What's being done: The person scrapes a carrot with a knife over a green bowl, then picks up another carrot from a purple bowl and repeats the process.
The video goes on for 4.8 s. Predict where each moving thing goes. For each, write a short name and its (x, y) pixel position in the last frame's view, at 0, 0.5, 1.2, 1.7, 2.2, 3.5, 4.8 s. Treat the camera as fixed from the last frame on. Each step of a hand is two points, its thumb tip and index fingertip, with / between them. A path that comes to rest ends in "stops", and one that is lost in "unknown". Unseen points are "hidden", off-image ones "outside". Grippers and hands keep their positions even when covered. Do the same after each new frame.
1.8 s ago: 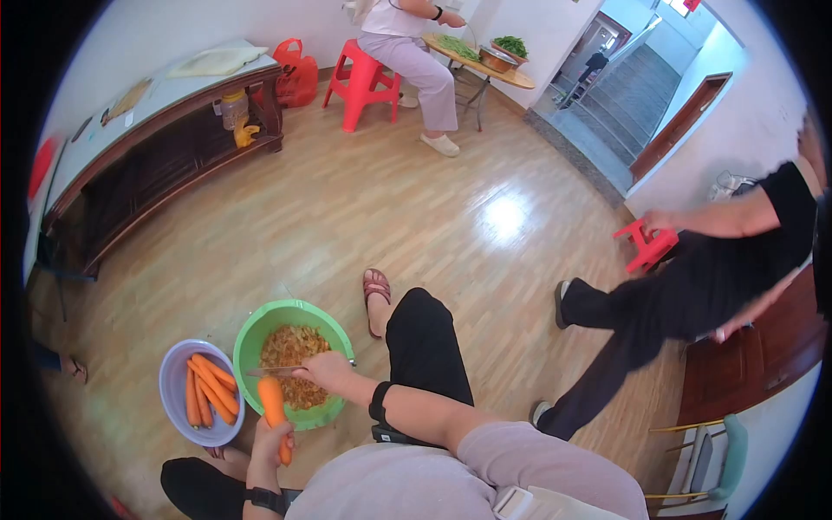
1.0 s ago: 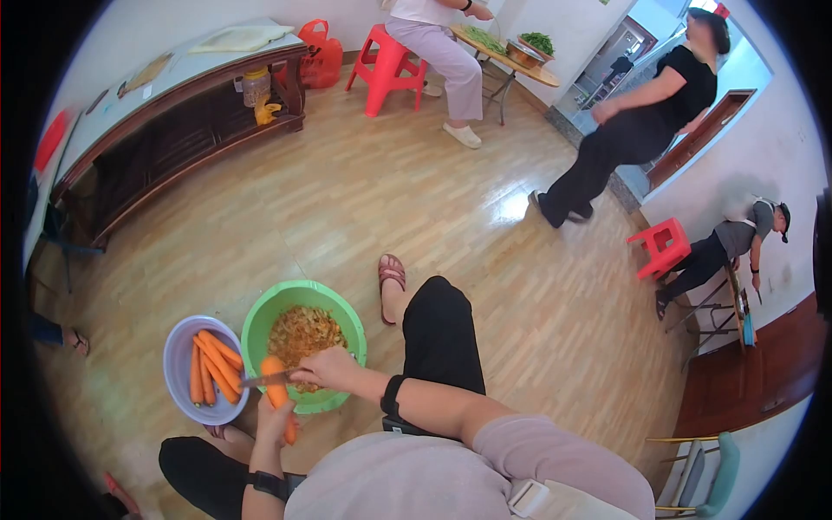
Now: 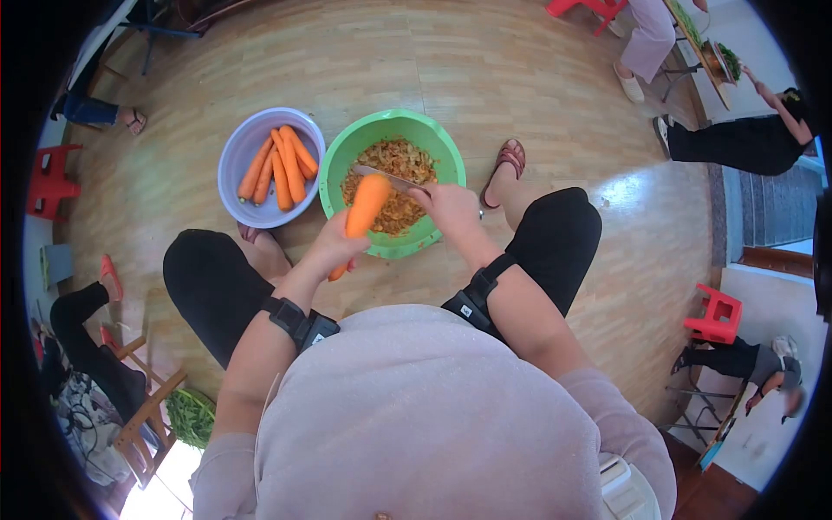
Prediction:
large orange carrot: (358, 225) (348, 227) (362, 215) (361, 233) (350, 236) (345, 228) (341, 232)
kitchen knife: (394, 181) (371, 186) (402, 174) (384, 177) (375, 177) (363, 186) (415, 161)
right hand: (408, 190)/(427, 199) (391, 202)/(408, 206) (413, 187)/(429, 199) (394, 199)/(399, 208) (392, 203)/(400, 205) (387, 203)/(399, 210) (417, 183)/(420, 196)

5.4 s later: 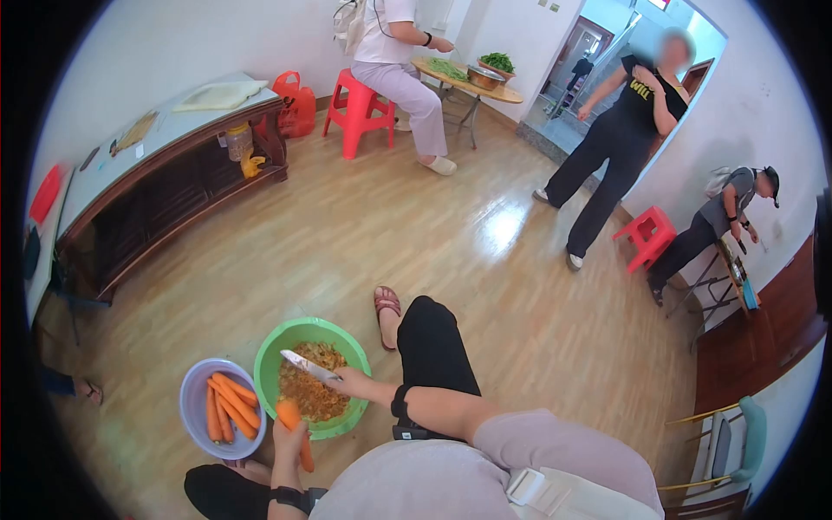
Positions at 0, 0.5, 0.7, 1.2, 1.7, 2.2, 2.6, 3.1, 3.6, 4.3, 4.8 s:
kitchen knife: (313, 369) (308, 389) (291, 382) (289, 381) (288, 384) (283, 389) (301, 383) (290, 390) (287, 396) (297, 377) (287, 373)
left hand: (305, 425)/(296, 415) (305, 424)/(297, 410) (304, 422)/(294, 411) (301, 417)/(294, 412) (297, 418)/(285, 409) (304, 418)/(300, 416) (308, 420)/(300, 416) (307, 421)/(295, 415) (305, 419)/(298, 415) (305, 418)/(302, 409) (296, 409)/(300, 410)
right hand: (325, 383)/(333, 387) (316, 390)/(330, 391) (309, 384)/(319, 387) (304, 385)/(320, 386) (303, 388)/(319, 386) (302, 390)/(320, 389) (313, 387)/(328, 383) (307, 391)/(326, 388) (303, 396)/(320, 392) (313, 381)/(329, 379) (305, 379)/(322, 379)

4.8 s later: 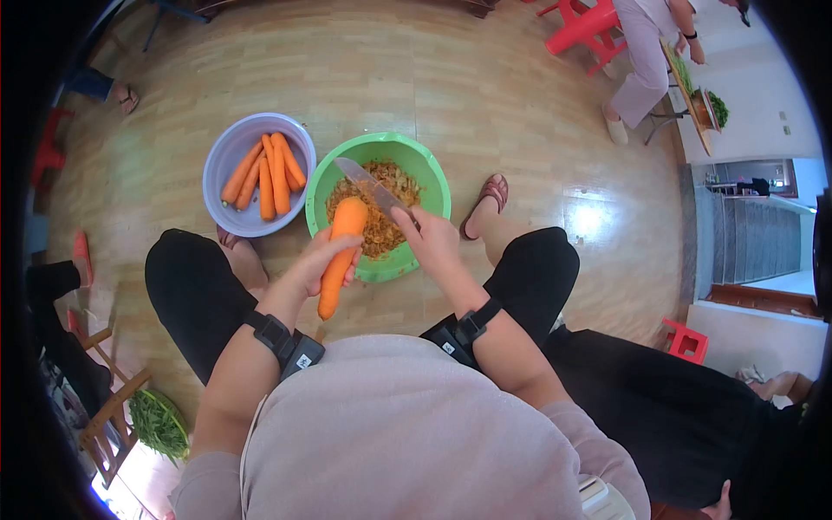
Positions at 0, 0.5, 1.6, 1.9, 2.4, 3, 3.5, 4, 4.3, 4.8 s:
kitchen knife: (378, 192) (385, 200) (389, 199) (349, 239) (356, 235) (347, 241) (355, 229) (356, 228) (382, 198) (377, 196)
left hand: (359, 242)/(359, 242) (337, 212)/(359, 232) (335, 210)/(366, 228) (329, 209)/(355, 234) (331, 205)/(353, 226) (329, 209)/(353, 227) (327, 211)/(350, 233) (327, 212)/(348, 234) (332, 211)/(356, 234) (335, 212)/(351, 227)
right hand: (396, 215)/(409, 226) (399, 213)/(416, 226) (405, 213)/(424, 223) (373, 252)/(393, 254) (376, 248)/(394, 249) (374, 247)/(391, 248) (380, 237)/(398, 242) (379, 241)/(398, 245) (400, 216)/(418, 226) (395, 213)/(414, 223)

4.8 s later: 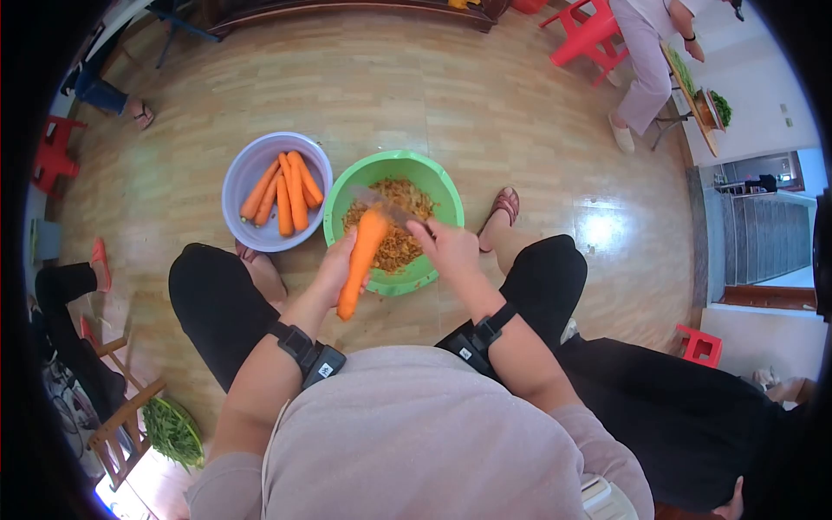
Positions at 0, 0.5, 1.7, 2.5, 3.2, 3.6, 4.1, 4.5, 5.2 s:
large orange carrot: (361, 261) (359, 258) (357, 260) (361, 254) (364, 258) (363, 257) (358, 254) (359, 254) (350, 247)
kitchen knife: (394, 212) (374, 233) (391, 215) (400, 207) (377, 228) (400, 210) (393, 215) (401, 207) (377, 235)
left hand: (354, 227)/(369, 241) (343, 223)/(368, 243) (345, 226)/(371, 247) (350, 227)/(370, 244) (352, 228)/(370, 238) (356, 231)/(368, 227) (357, 233)/(361, 237) (356, 234)/(360, 238) (331, 218)/(355, 231)
right hand: (412, 227)/(429, 237) (394, 248)/(410, 250) (405, 234)/(420, 243) (417, 226)/(432, 236) (403, 237)/(420, 244) (417, 227)/(435, 237) (412, 230)/(430, 238) (418, 224)/(435, 237) (398, 247)/(417, 255)

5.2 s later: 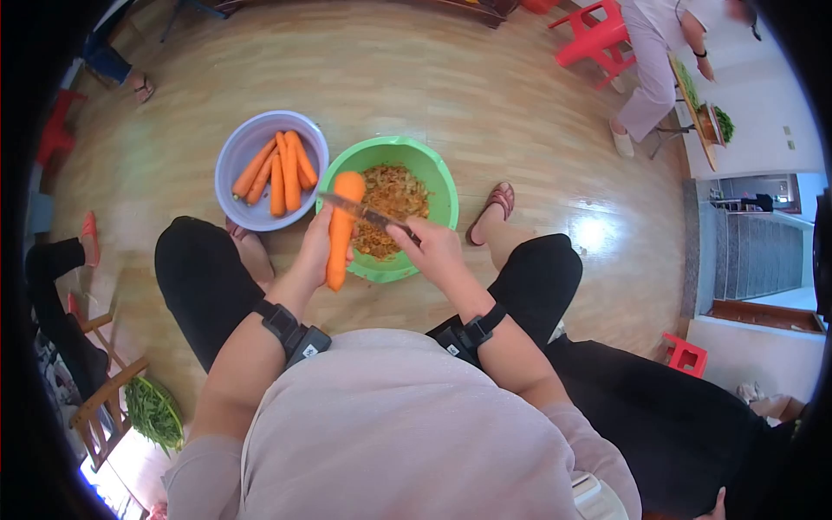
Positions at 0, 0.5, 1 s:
kitchen knife: (370, 216) (387, 195) (397, 190)
left hand: (324, 197)/(348, 212) (335, 200)/(360, 222) (342, 207)/(365, 231)
right hand: (391, 230)/(410, 240) (402, 216)/(418, 226) (410, 209)/(424, 222)

